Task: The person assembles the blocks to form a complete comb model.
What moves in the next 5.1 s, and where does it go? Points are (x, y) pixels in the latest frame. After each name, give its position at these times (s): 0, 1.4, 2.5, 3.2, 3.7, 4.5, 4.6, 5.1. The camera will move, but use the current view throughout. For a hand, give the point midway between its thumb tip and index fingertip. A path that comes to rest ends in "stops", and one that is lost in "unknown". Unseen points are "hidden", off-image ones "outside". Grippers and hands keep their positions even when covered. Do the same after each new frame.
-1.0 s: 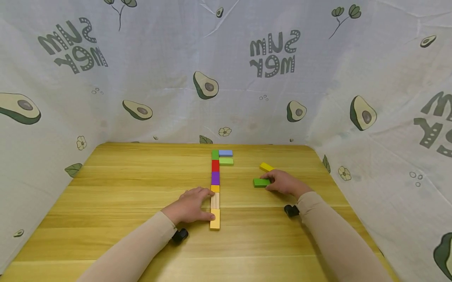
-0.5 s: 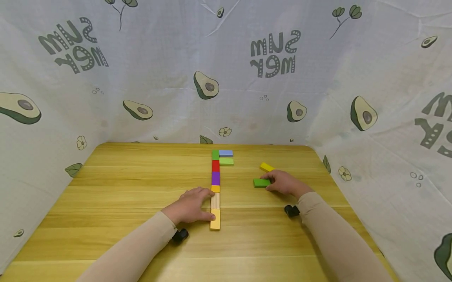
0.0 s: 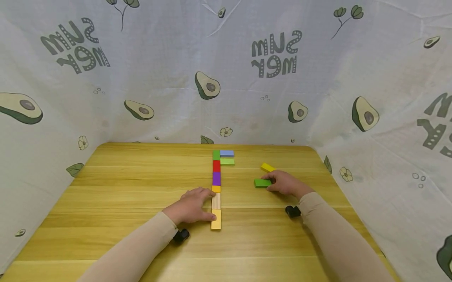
green rectangular block: (263, 183) (235, 172) (229, 173) stops
right hand: (273, 185) (245, 173) (238, 174) stops

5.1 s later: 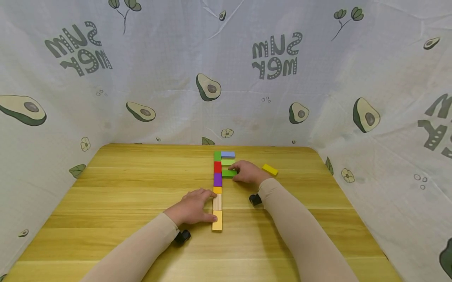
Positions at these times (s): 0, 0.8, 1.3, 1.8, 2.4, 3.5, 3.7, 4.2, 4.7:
right hand: (238, 175) (256, 166) (280, 168) (283, 173) stops

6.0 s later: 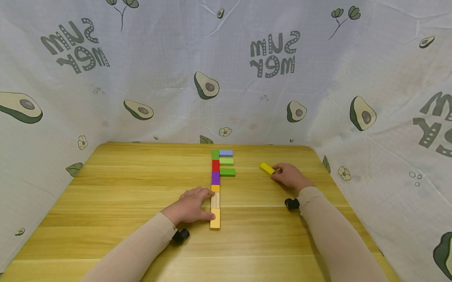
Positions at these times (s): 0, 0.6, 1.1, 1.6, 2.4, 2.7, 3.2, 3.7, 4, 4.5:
yellow rectangular block: (268, 168) (267, 169) (266, 168) (252, 172) (238, 182) (237, 184) (233, 185) stops
right hand: (280, 174) (280, 173) (279, 171) (266, 176) (252, 186) (250, 187) (247, 189) (245, 188) stops

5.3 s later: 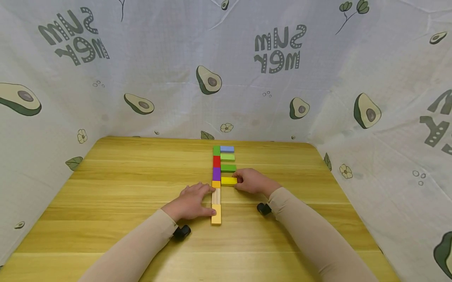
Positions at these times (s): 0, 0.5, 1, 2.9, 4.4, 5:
right hand: (242, 184) (241, 184) (242, 184) (240, 184) (252, 177) (265, 172)

